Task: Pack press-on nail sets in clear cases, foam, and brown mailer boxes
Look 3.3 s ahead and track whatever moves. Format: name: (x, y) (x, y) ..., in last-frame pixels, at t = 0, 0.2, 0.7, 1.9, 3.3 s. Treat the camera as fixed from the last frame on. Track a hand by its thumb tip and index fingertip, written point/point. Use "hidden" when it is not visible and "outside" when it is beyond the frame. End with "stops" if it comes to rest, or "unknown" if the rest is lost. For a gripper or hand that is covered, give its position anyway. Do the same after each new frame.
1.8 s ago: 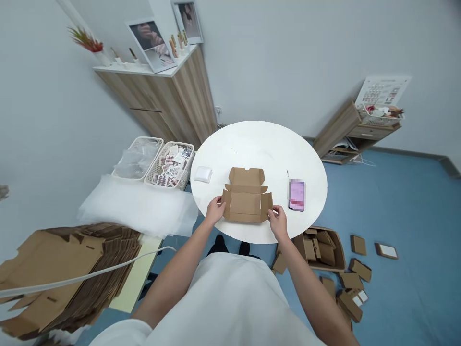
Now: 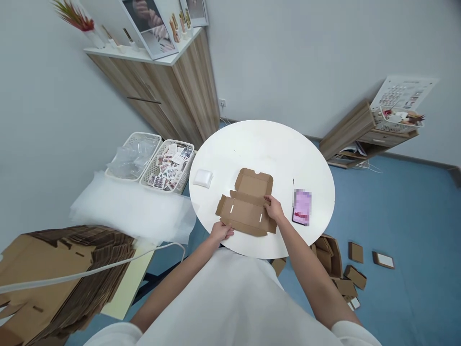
brown cardboard mailer box: (249, 204) (250, 203) (249, 206) (243, 209) (240, 207)
left hand: (233, 223)/(231, 226) (235, 222)/(233, 223) (238, 220)/(236, 220) (219, 215)/(220, 208) (223, 212)/(222, 209)
right hand: (267, 205)/(264, 196) (267, 207)/(264, 197) (253, 231)/(264, 207) (246, 235)/(256, 212) (242, 238)/(249, 209)

